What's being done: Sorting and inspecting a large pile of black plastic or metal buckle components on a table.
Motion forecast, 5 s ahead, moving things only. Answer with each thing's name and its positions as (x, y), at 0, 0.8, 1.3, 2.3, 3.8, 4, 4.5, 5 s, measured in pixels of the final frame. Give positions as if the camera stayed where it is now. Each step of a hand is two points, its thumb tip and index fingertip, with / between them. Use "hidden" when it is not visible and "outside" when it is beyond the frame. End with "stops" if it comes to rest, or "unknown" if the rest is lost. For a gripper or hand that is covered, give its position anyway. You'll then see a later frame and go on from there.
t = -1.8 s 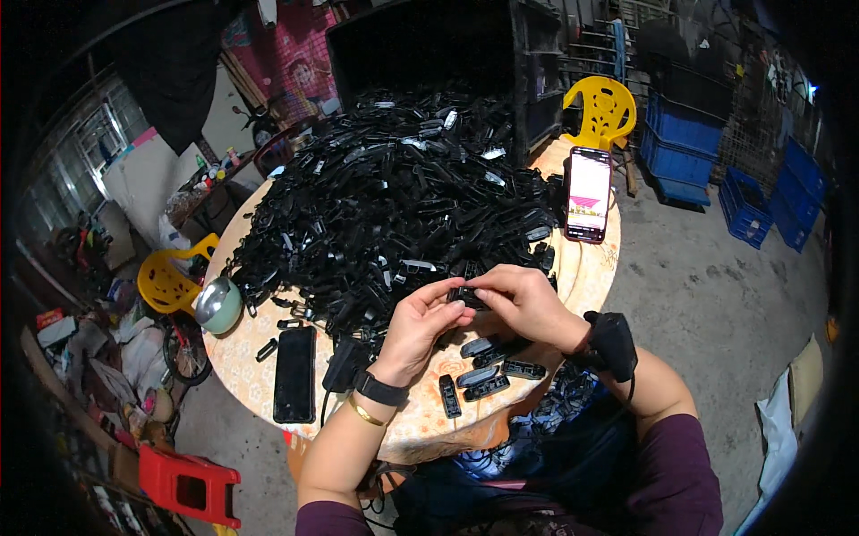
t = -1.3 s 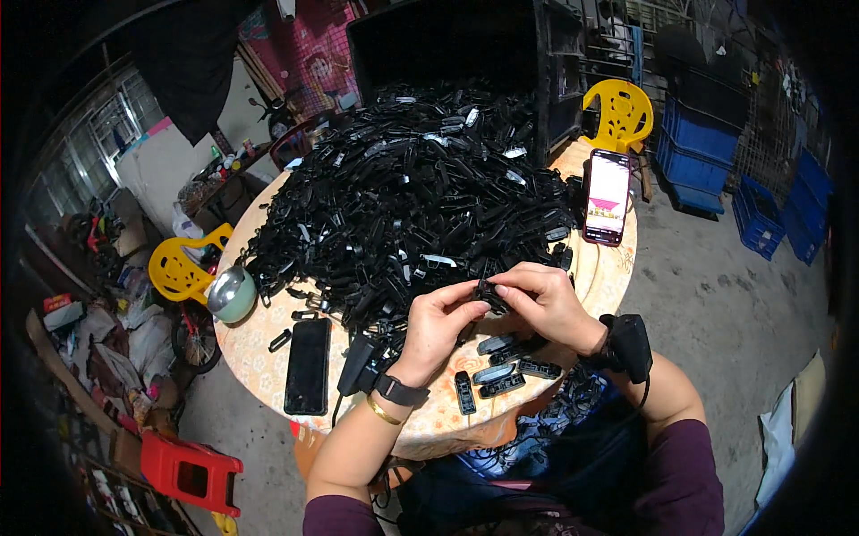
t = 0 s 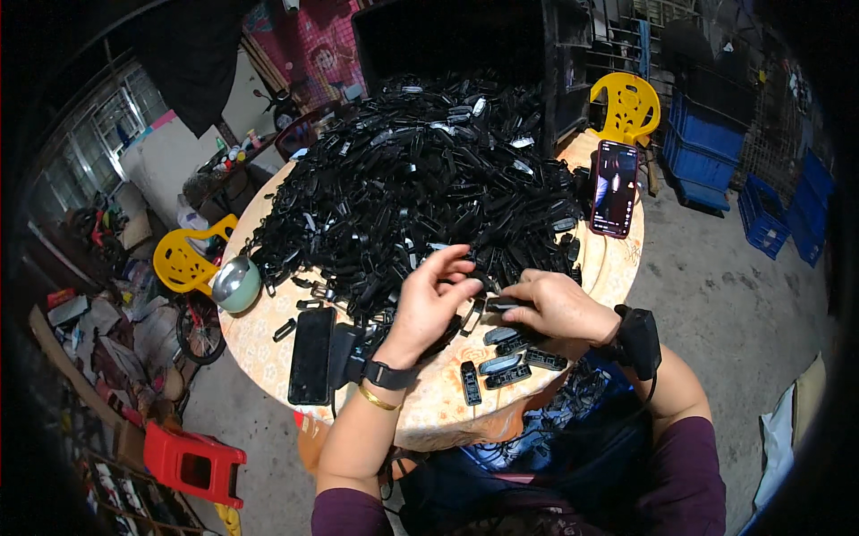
black plastic buckle: hidden (463, 286) (493, 284) (507, 306) hidden hidden hidden hidden
left hand: (476, 288)/(468, 254) (463, 296)/(457, 281) (486, 293)/(488, 272) (463, 321)/(452, 291) (497, 307)/(481, 278) (497, 308)/(482, 278) (479, 286)/(478, 261) (473, 283)/(473, 260)
right hand: (506, 314)/(506, 294) (491, 298)/(486, 285) (502, 281)/(498, 272) (506, 319)/(508, 300) (515, 245)/(513, 225) (519, 248)/(513, 228) (502, 275)/(491, 253) (493, 294)/(490, 267)

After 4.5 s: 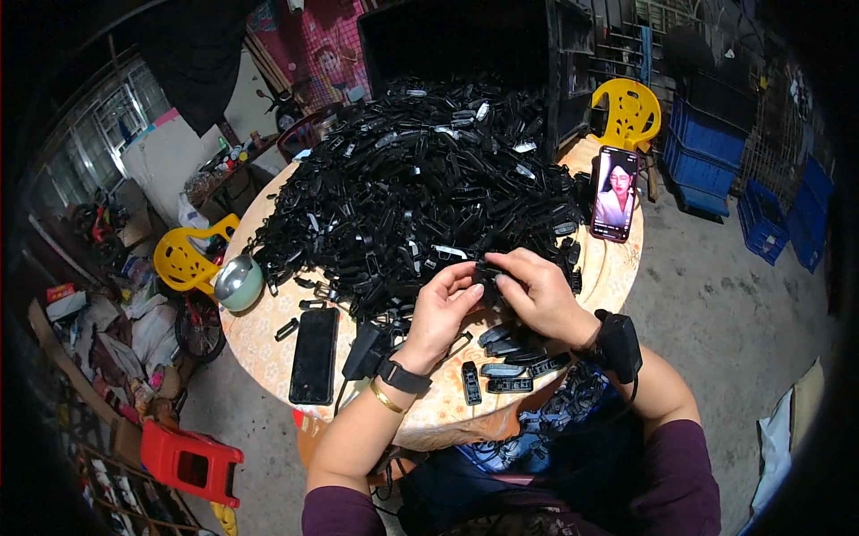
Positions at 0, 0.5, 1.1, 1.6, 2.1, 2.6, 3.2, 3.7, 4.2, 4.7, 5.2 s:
black plastic buckle: (486, 277) (490, 280) (497, 296) (519, 335) hidden hidden hidden hidden hidden hidden hidden
black plastic buckle: hidden hidden hidden hidden hidden hidden (482, 292) (492, 287) (501, 295) (532, 300) hidden
left hand: (481, 288)/(479, 264) (475, 285)/(474, 262) (482, 296)/(490, 275) (497, 314)/(511, 293) (474, 309)/(480, 290) (476, 312)/(485, 299) (469, 287)/(480, 272) (486, 293)/(488, 271) (483, 293)/(491, 275) (517, 339)/(522, 316) (505, 303)/(520, 279)
right hand: (503, 277)/(493, 255) (495, 295)/(491, 269) (488, 314)/(495, 295) (524, 350)/(515, 326) (497, 315)/(513, 311) (517, 290)/(511, 266) (502, 296)/(488, 279) (506, 292)/(497, 282) (496, 312)/(501, 299) (528, 304)/(518, 292) (547, 261)/(538, 243)

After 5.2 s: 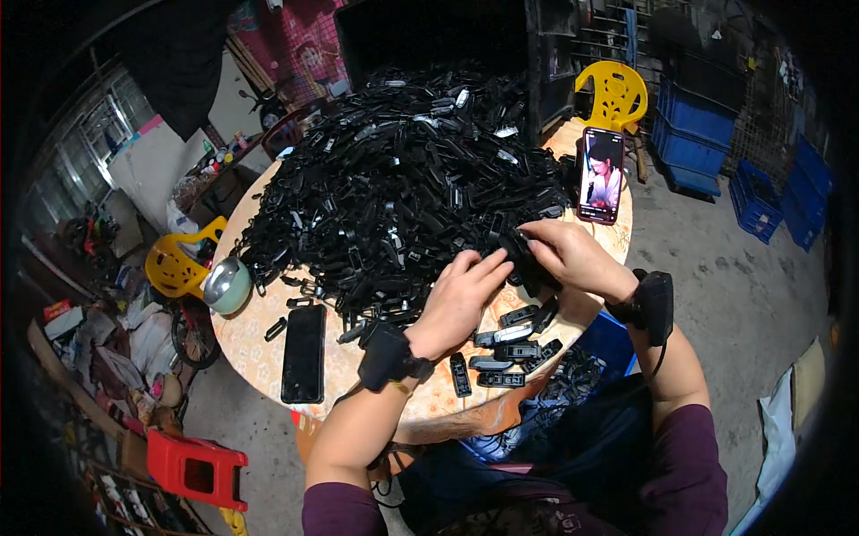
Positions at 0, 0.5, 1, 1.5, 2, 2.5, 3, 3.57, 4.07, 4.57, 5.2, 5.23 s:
black plastic buckle: hidden (495, 288) (484, 267) (489, 267) (487, 273) (492, 283) hidden hidden hidden hidden hidden hidden
left hand: (493, 292)/(507, 266) (494, 299)/(492, 278) (483, 274)/(471, 250) (476, 270)/(479, 246) (473, 267)/(477, 247) (481, 282)/(494, 265) (498, 334)/(502, 315) (476, 291)/(477, 275) (519, 297)/(528, 282) (496, 292)/(489, 273) (493, 279)/(491, 252) (493, 279)/(491, 252)
right hand: (534, 247)/(524, 228) (518, 259)/(507, 241) (498, 273)/(490, 269) (501, 265)/(492, 263) (488, 284)/(494, 270) (485, 303)/(499, 285) (496, 307)/(486, 298) (534, 257)/(514, 244) (545, 252)/(528, 229) (517, 253)/(507, 243) (507, 261)/(496, 258) (506, 261)/(496, 258)

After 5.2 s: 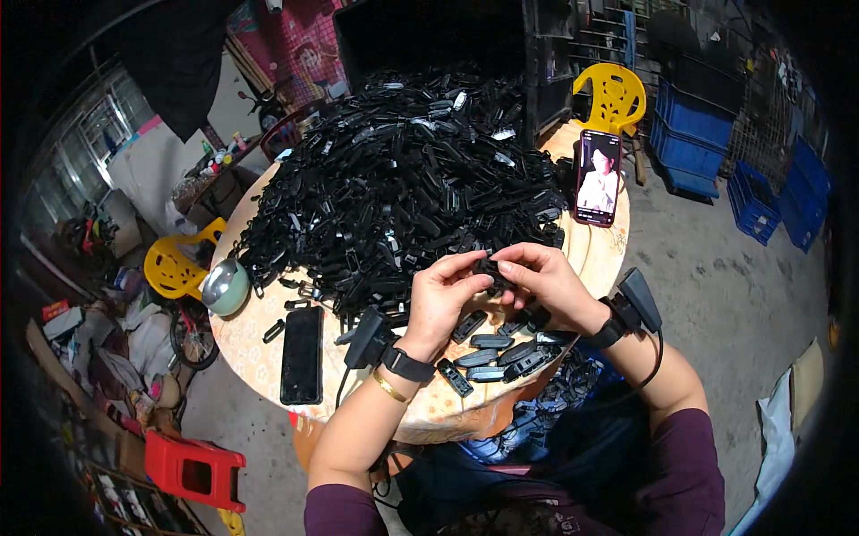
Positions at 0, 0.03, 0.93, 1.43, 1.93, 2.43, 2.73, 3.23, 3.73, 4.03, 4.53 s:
black plastic buckle: hidden hidden hidden hidden (479, 265) (476, 261) (489, 272) (493, 272) (489, 277) (500, 299) (521, 340)
glossy black buckle: (487, 374) (487, 374) (487, 374) (487, 374) (487, 374) (487, 374) (487, 374) (487, 374) (487, 374) (487, 374) (508, 391)
left hand: (488, 282)/(486, 255) (488, 282)/(486, 255) (482, 280)/(492, 262) (508, 320)/(505, 316) (483, 271)/(486, 255) (471, 266)/(472, 243) (483, 277)/(484, 259) (480, 272)/(482, 252) (457, 269)/(472, 252) (446, 381)/(440, 348) (524, 396)/(485, 339)
right hand: (502, 264)/(491, 261) (502, 264)/(491, 261) (492, 297)/(496, 277) (545, 289)/(553, 271) (497, 290)/(501, 276) (507, 272)/(507, 261) (500, 272)/(495, 263) (492, 284)/(498, 260) (497, 289)/(494, 289) (511, 304)/(495, 305) (518, 358)/(500, 342)

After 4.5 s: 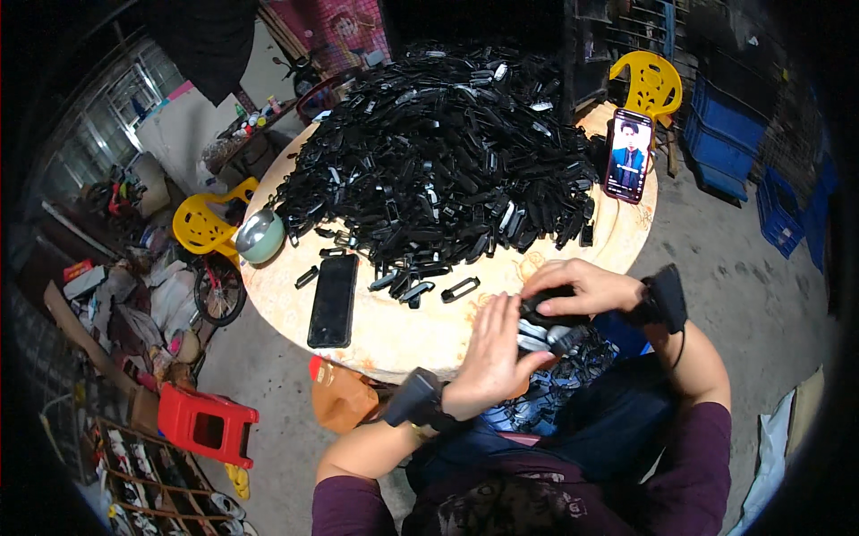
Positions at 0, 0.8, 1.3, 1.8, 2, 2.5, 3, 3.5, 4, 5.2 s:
left hand: (545, 355)/(513, 293) (447, 246)/(381, 208) (450, 145)/(400, 119) (490, 146)/(471, 97) (493, 172)/(485, 120) (523, 224)/(519, 182) (315, 172)/(294, 188) (325, 149)/(313, 168) (388, 102)/(364, 105) (536, 204)/(532, 159)
right hand: (543, 314)/(527, 298) (532, 242)/(544, 178) (453, 253)/(475, 182) (409, 238)/(411, 203) (429, 263)/(428, 235) (534, 262)/(548, 199) (485, 281)/(500, 196) (478, 284)/(485, 199) (468, 269)/(472, 187) (522, 198)/(531, 169)

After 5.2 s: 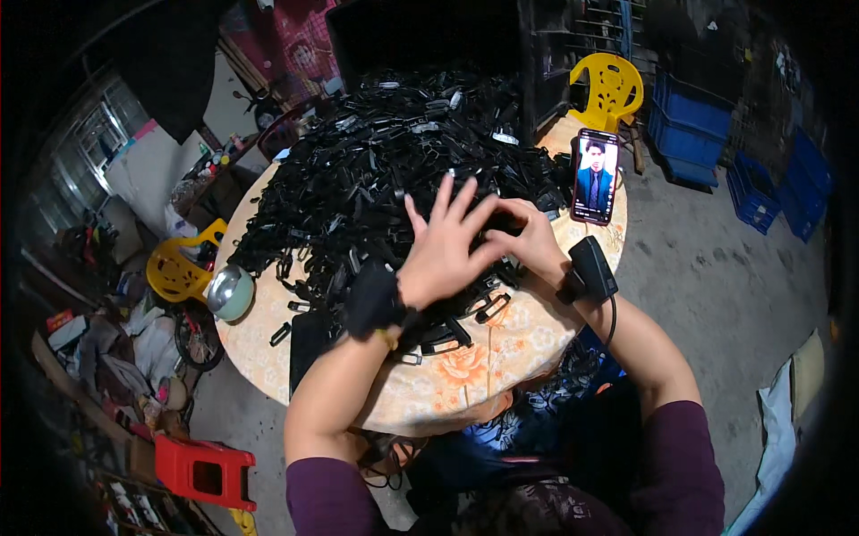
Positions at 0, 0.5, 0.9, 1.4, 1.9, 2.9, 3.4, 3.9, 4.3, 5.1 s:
left hand: (499, 247)/(491, 198) (437, 313)/(447, 281) (461, 312)/(457, 277) (380, 288)/(372, 276) (341, 293)/(302, 297) (441, 182)/(433, 168) (476, 317)/(461, 253) (443, 225)/(417, 184) (411, 242)/(423, 209) (489, 277)/(490, 262)
right hand: (484, 238)/(491, 205) (523, 250)/(516, 216) (528, 264)/(516, 232) (538, 288)/(522, 250) (503, 334)/(481, 319) (502, 370)/(477, 361) (511, 278)/(498, 267) (524, 226)/(520, 205) (556, 249)/(553, 226) (549, 291)/(552, 282)

